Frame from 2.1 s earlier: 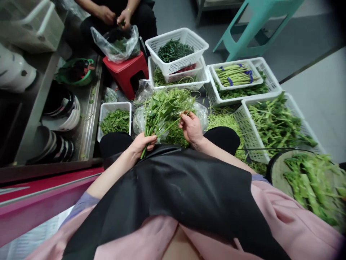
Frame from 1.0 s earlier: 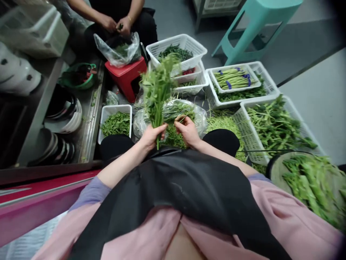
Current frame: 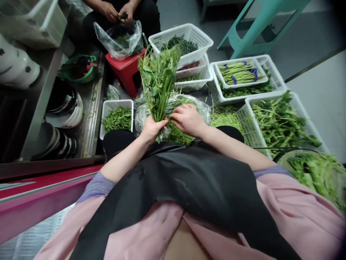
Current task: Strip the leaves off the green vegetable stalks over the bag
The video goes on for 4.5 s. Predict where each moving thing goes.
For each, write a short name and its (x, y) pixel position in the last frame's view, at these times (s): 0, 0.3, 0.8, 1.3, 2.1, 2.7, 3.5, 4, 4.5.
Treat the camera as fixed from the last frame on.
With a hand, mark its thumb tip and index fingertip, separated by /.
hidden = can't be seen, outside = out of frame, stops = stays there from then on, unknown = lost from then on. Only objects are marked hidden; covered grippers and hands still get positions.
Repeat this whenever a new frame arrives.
bunch of leafy green stalks: (159, 87) (162, 89) (149, 94) (142, 88) (162, 102) (169, 103) (159, 103) (163, 103) (164, 103)
left hand: (172, 121)/(165, 118) (171, 122)/(166, 120) (160, 116)/(156, 115) (158, 119)/(152, 116) (159, 125)/(160, 129) (157, 131)/(156, 135) (152, 131)/(149, 136) (151, 135)/(147, 139) (152, 136)/(147, 140)
right hand: (171, 122)/(171, 122) (179, 107)/(180, 111) (182, 123)/(182, 122) (182, 125)/(181, 122) (190, 114)/(186, 110) (193, 102)/(190, 100) (206, 101)/(202, 99) (202, 104)/(198, 102) (189, 107)/(186, 106)

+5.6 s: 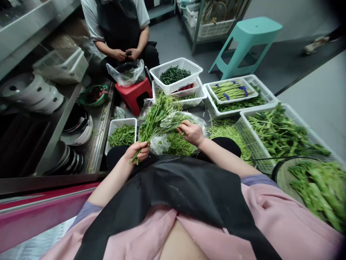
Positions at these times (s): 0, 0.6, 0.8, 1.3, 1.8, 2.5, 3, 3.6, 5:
bunch of leafy green stalks: (154, 120) (162, 124) (161, 120) (157, 118) (164, 119) (158, 112) (164, 119) (173, 121) (164, 121)
left hand: (149, 144)/(145, 148) (156, 141)/(154, 144) (155, 140)/(153, 142) (154, 141)/(150, 142) (161, 140)/(157, 140) (158, 135)/(153, 136) (163, 140)/(158, 140) (171, 144)/(164, 144) (159, 142)/(157, 144)
right hand: (176, 130)/(176, 128) (176, 127)/(173, 124) (178, 130)/(178, 130) (183, 130)/(184, 132) (179, 132)/(175, 133) (181, 140)/(181, 142) (179, 135)/(177, 135) unknown

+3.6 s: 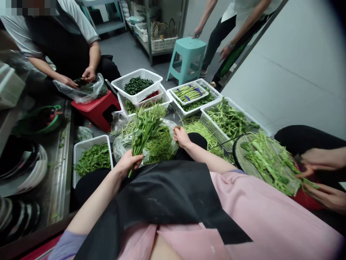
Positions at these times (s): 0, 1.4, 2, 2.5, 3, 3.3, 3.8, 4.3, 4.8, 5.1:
bunch of leafy green stalks: (143, 131) (135, 133) (145, 144) (137, 149) (137, 137) (139, 136) (130, 137) (127, 136) (110, 134) (112, 131)
left hand: (146, 154)/(140, 157) (134, 156)/(133, 159) (139, 163)/(138, 162) (132, 159)/(132, 160) (136, 154)/(138, 157) (139, 153)/(138, 154) (138, 157)/(133, 158) (134, 159)/(128, 162) (120, 158)/(119, 157) (121, 159)/(120, 157)

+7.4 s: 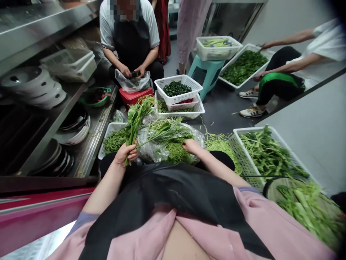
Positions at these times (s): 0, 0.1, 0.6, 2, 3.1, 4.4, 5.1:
bunch of leafy green stalks: (135, 123) (138, 121) (144, 123) (161, 124) (170, 132) (173, 130) (170, 134)
left hand: (137, 145)/(136, 144) (139, 145)/(138, 144) (146, 145)/(144, 144) (158, 145)/(155, 144) (171, 150)/(165, 148) (168, 148)/(168, 149) (169, 150)/(166, 148)
right hand: (183, 147)/(183, 146) (184, 147)/(185, 147) (183, 140)/(184, 142) (179, 147)/(180, 148) (173, 151)/(173, 152) (172, 142)/(172, 141) (177, 149)/(178, 148)

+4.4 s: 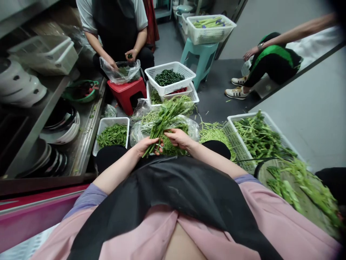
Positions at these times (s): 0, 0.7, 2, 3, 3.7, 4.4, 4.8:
bunch of leafy green stalks: (165, 121) (163, 125) (173, 112) (174, 117) (183, 119) (173, 119) (170, 119)
left hand: (160, 139)/(161, 140) (161, 141)/(159, 139) (175, 137)/(169, 136) (179, 140)/(172, 138) (180, 146)/(173, 142) (171, 138)/(164, 136) (165, 136)/(161, 137)
right hand: (164, 133)/(165, 132) (170, 139)/(171, 138) (172, 143)/(174, 143) (176, 141)/(181, 146) (179, 150)/(183, 153) (195, 129)/(194, 126) (180, 128)/(181, 130)

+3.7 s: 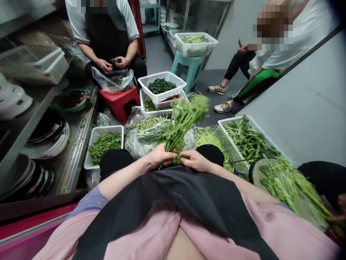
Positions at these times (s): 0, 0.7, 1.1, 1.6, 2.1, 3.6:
bunch of leafy green stalks: (181, 126) (170, 127) (168, 127) (162, 124) (161, 117) hidden
left hand: (181, 153)/(173, 149) (170, 144)/(162, 144) (165, 143)/(160, 144) (161, 137)/(157, 138) (163, 134)/(159, 134) unknown
right hand: (179, 157)/(183, 160) (192, 135)/(191, 132) (178, 135)/(178, 136) (188, 144)/(188, 141) (177, 148)/(173, 150) (191, 137)/(191, 139)

